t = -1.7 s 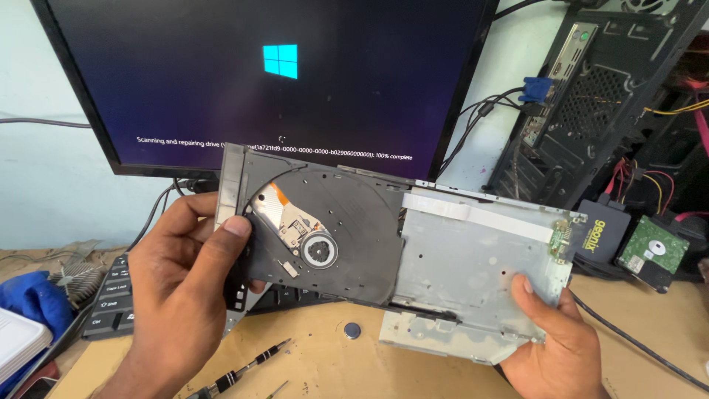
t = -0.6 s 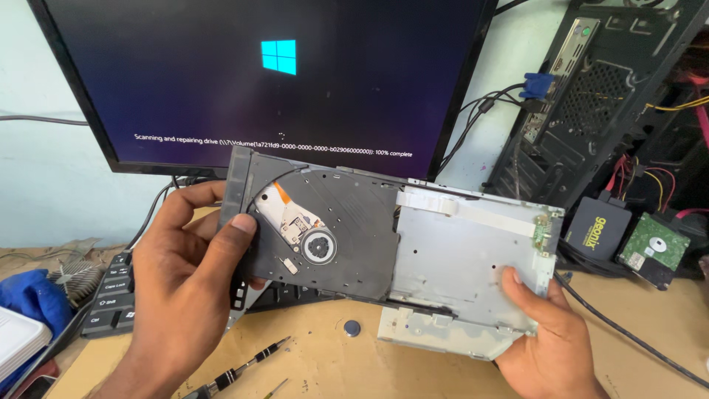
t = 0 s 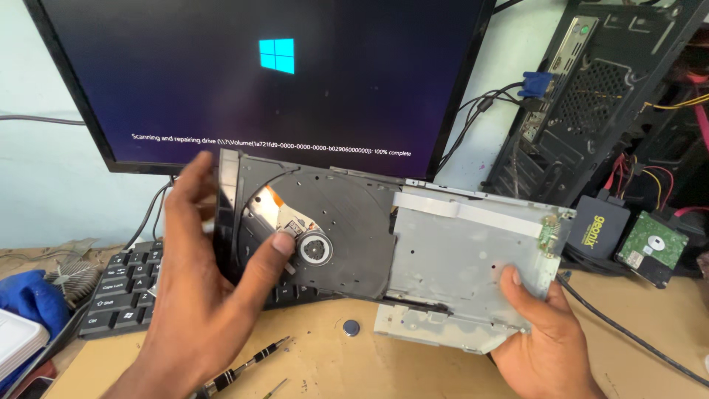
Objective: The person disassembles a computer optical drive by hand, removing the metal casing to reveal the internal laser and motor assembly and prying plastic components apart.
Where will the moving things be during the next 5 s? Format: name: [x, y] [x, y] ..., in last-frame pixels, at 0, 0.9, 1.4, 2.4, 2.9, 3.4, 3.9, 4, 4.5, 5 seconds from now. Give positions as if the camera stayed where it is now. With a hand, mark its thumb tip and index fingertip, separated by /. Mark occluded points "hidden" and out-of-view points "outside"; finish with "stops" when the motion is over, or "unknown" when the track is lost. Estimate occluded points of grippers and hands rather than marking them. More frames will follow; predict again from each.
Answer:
slim optical drive with black sliding tray and metal base: [390, 250] [375, 266] [377, 262] [402, 258] [400, 258] [400, 261] [400, 261] [400, 261] [395, 260] [392, 258]
left hand: [283, 238]/[200, 156] [342, 336]/[354, 310] [350, 324]/[351, 289] [249, 220]/[242, 175] [242, 218]/[235, 174] [246, 221]/[240, 178] [252, 225]/[244, 179] [251, 225]/[243, 179] [239, 218]/[232, 172] [233, 215]/[224, 168]
right hand: [513, 278]/[508, 243] [498, 284]/[492, 249] [499, 282]/[492, 247] [516, 273]/[525, 247] [520, 273]/[524, 239] [513, 274]/[511, 237] [510, 277]/[513, 241] [514, 275]/[513, 238] [521, 272]/[515, 236] [522, 273]/[514, 236]

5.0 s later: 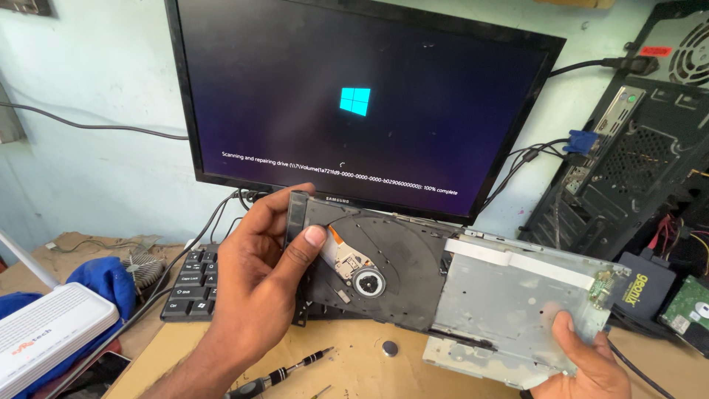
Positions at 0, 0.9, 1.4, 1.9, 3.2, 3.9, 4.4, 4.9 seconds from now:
slim optical drive with black sliding tray and metal base: [441, 288] [444, 292] [446, 303] [440, 307] [449, 325] [453, 325] [435, 336] [429, 344]
left hand: [317, 231]/[310, 191] [322, 236]/[316, 195] [351, 258]/[353, 216] [355, 266]/[354, 217] [378, 296]/[375, 232] [376, 294]/[376, 229] [379, 287]/[363, 220] [363, 285]/[365, 262]
right hand: [564, 321]/[555, 283] [559, 322]/[553, 284] [534, 319]/[529, 289] [523, 318]/[510, 292] [533, 318]/[498, 302] [521, 359]/[517, 328] [494, 370]/[499, 336] [508, 355]/[504, 323]

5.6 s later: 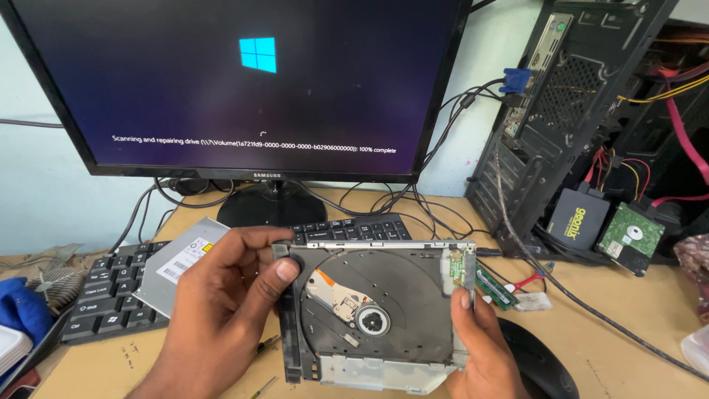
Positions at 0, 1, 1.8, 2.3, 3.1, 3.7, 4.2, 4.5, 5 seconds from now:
slim optical drive with black sliding tray and metal base: [374, 315] [334, 336] [309, 346] [304, 346] [302, 350] [368, 287] [377, 294] [380, 294] [390, 297]
left hand: [288, 267]/[291, 241] [384, 325]/[401, 276] [392, 330]/[405, 282] [373, 334]/[400, 286] [364, 333]/[390, 283] [257, 237]/[252, 210] [279, 256]/[299, 243] [285, 260]/[302, 244] [295, 267]/[312, 245]
right hand: [446, 343]/[454, 299] [430, 314]/[425, 293] [414, 316]/[390, 284] [408, 323]/[393, 284] [414, 320]/[399, 287] [481, 276]/[442, 254] [477, 274]/[441, 254] [480, 275]/[445, 255] [485, 273]/[440, 254]

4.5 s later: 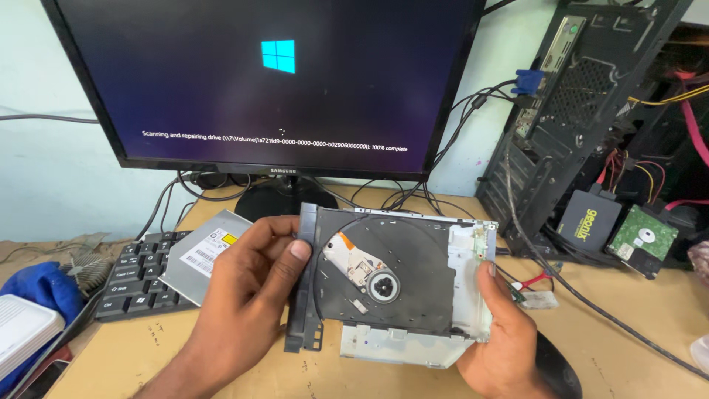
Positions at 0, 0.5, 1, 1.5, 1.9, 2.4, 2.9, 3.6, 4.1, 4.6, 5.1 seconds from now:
slim optical drive with black sliding tray and metal base: [390, 284] [400, 287] [405, 288] [404, 288] [398, 273] [394, 263] [384, 257] [383, 249] [378, 243] stops
left hand: [301, 248]/[317, 234] [311, 254]/[326, 234] [311, 256]/[326, 237] [309, 254]/[327, 236] [291, 235]/[306, 218] [268, 221]/[284, 203] [239, 209]/[257, 193] [213, 198]/[230, 181] [203, 191]/[215, 173] [201, 188]/[211, 170] [209, 192]/[215, 169]
right hand: [489, 269]/[455, 250] [494, 267]/[450, 249] [493, 269]/[454, 250] [492, 267]/[457, 248] [496, 261]/[464, 241] [502, 257]/[471, 233] [504, 255]/[471, 232] [519, 254]/[484, 230] [527, 250]/[487, 225] [527, 250]/[486, 225] [526, 252]/[493, 225]

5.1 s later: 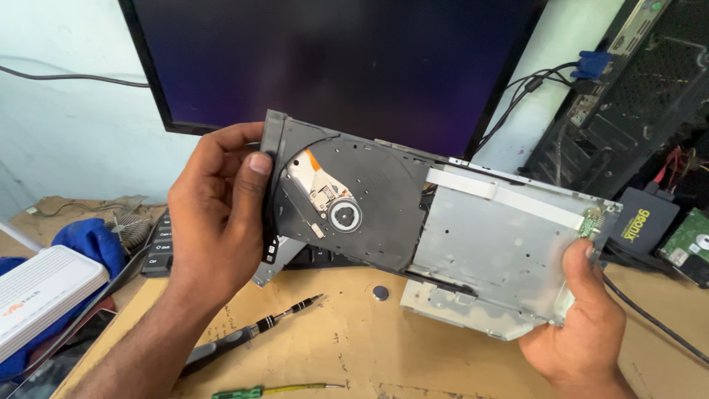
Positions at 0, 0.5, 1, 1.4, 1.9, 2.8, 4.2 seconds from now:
slim optical drive with black sliding tray and metal base: [428, 225] [425, 233] [413, 240] [412, 240] [410, 242] [415, 236] [422, 237]
left hand: [260, 156]/[265, 131] [395, 290]/[419, 249] [385, 297]/[401, 280] [386, 300]/[397, 284] [385, 308]/[398, 285] [383, 289]/[373, 213] [346, 242]/[305, 156]
right hand: [585, 247]/[546, 216] [578, 248]/[541, 219] [564, 250]/[530, 222] [563, 251]/[528, 224] [562, 254]/[529, 226] [567, 255]/[534, 227] [537, 248]/[511, 248]

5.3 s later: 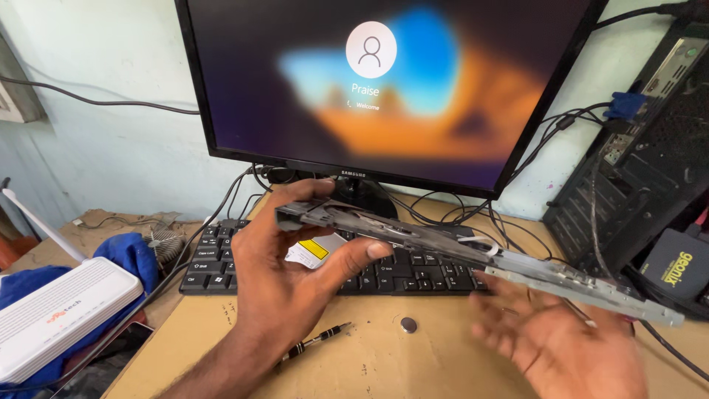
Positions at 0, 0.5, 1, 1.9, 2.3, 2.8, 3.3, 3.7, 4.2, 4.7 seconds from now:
slim optical drive with black sliding tray and metal base: [471, 255] [478, 261] [487, 267] [505, 290] [502, 299] [495, 263] [506, 257] [513, 257] stops
left hand: [377, 246]/[330, 184] [382, 250]/[337, 188] [396, 265]/[346, 195] [414, 285]/[398, 236] [423, 298]/[409, 249] [371, 239]/[359, 201] [361, 235]/[349, 193] stops
right hand: [582, 274]/[496, 275] [667, 355]/[655, 281] [603, 310]/[644, 298] [588, 315]/[611, 303] [559, 320]/[586, 301] [625, 323]/[652, 304] [681, 315]/[687, 320] [691, 315]/[702, 323] [696, 318]/[705, 323] [698, 319]/[703, 327]

